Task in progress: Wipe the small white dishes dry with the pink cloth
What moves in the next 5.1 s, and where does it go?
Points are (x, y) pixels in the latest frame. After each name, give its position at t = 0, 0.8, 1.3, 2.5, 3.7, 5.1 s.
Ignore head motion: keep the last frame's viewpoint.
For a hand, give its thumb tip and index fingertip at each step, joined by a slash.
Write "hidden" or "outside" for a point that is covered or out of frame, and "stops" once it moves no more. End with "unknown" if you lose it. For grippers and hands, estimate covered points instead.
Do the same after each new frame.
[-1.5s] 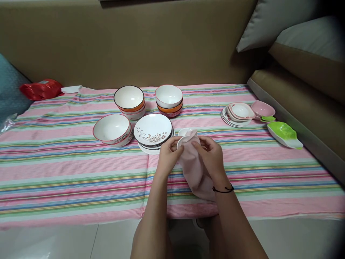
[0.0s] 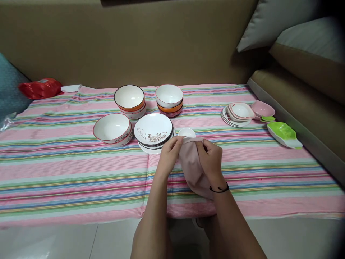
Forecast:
small white dish: (188, 140) (191, 141) (198, 140) (200, 141) (193, 138) (198, 140)
left hand: (183, 138)/(187, 141) (186, 140)/(186, 141) (189, 141)/(190, 143) (192, 143)/(192, 142) (186, 139)/(186, 137) (191, 143)/(188, 142)
right hand: (198, 141)/(204, 154) (191, 143)/(193, 140) (193, 142)/(197, 145) (195, 141)/(198, 143) (199, 139)/(205, 137) (200, 138)/(198, 141)

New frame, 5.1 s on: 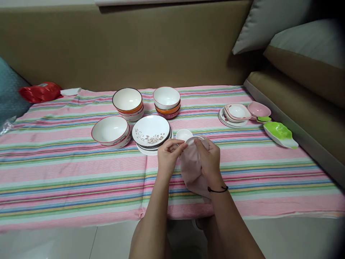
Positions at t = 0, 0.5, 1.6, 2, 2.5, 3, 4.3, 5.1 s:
pink cloth: (193, 169) (196, 171) (198, 172) (203, 172) (202, 179) (202, 179) (204, 171) (203, 172)
small white dish: (195, 141) (196, 142) (178, 142) (172, 140) (184, 141) (224, 132) (235, 109) (235, 108)
left hand: (188, 144)/(185, 143) (190, 147)/(188, 146) (170, 139)/(171, 142) (165, 138)/(165, 142) (177, 139)/(177, 141) (195, 150)/(194, 156) (200, 159)/(205, 152) (199, 157)/(202, 155)
right hand: (197, 139)/(195, 142) (195, 141)/(196, 142) (195, 143)/(200, 152) (209, 144)/(213, 153) (189, 143)/(186, 140) (227, 137)/(226, 135) (240, 113)/(237, 115) (239, 113)/(240, 116)

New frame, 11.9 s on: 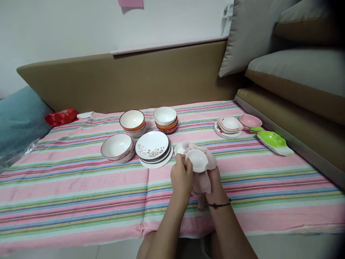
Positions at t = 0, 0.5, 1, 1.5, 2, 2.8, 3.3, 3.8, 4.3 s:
pink cloth: (202, 180) (197, 182) (197, 182) (195, 176) (196, 175) (197, 179) stops
small white dish: (197, 160) (190, 159) (191, 163) (185, 154) (183, 154) (188, 160) (190, 161) (189, 158) (188, 159)
left hand: (188, 159)/(187, 161) (185, 155)/(185, 161) (185, 154)/(184, 161) (178, 150)/(178, 156) (177, 149)/(178, 154) (183, 153)/(183, 157) (186, 154)/(187, 156) (183, 153)/(184, 144) (183, 154)/(183, 146)
right hand: (201, 148)/(191, 146) (195, 156)/(194, 158) (193, 155)/(195, 161) (194, 152)/(191, 147) (199, 149)/(196, 152) (194, 156)/(196, 159) (192, 155)/(191, 149) (194, 152)/(191, 145) (195, 154)/(191, 151)

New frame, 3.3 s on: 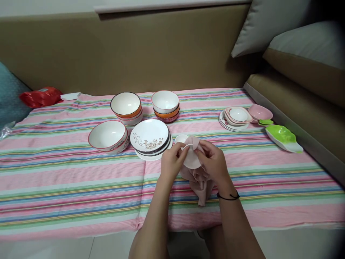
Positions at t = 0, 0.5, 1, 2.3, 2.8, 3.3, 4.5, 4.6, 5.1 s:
left hand: (189, 148)/(188, 150) (185, 147)/(186, 136) (185, 148)/(184, 138) (185, 148)/(185, 142) (184, 148)/(187, 141) (186, 148)/(185, 138) (187, 148)/(185, 150) (188, 149)/(187, 151) (181, 145)/(181, 146)
right hand: (195, 150)/(193, 142) (198, 147)/(195, 138) (199, 149)/(194, 144) (197, 148)/(192, 141) (199, 146)/(198, 143) (197, 147)/(198, 155) (196, 149)/(195, 147) (196, 149)/(195, 149) (192, 150)/(193, 153)

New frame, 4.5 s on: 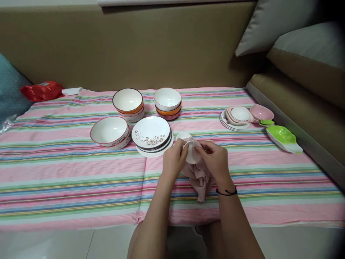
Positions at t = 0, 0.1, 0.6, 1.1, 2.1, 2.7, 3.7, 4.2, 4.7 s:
small white dish: (192, 153) (192, 153) (188, 148) (190, 156) (193, 149) (193, 146) (193, 146) (192, 154) (191, 151)
left hand: (188, 146)/(186, 147) (189, 146)/(188, 148) (183, 142)/(182, 143) (188, 147)/(187, 151) (188, 143)/(186, 140) (187, 143)/(192, 137) (190, 144)/(192, 142) (190, 147)/(192, 153) (187, 145)/(190, 145)
right hand: (197, 147)/(196, 144) (197, 147)/(196, 146) (193, 148)/(193, 151) (193, 148)/(193, 153) (198, 144)/(197, 145) (198, 144)/(196, 144) (200, 142)/(200, 149) (196, 148)/(200, 157) (196, 146)/(198, 154)

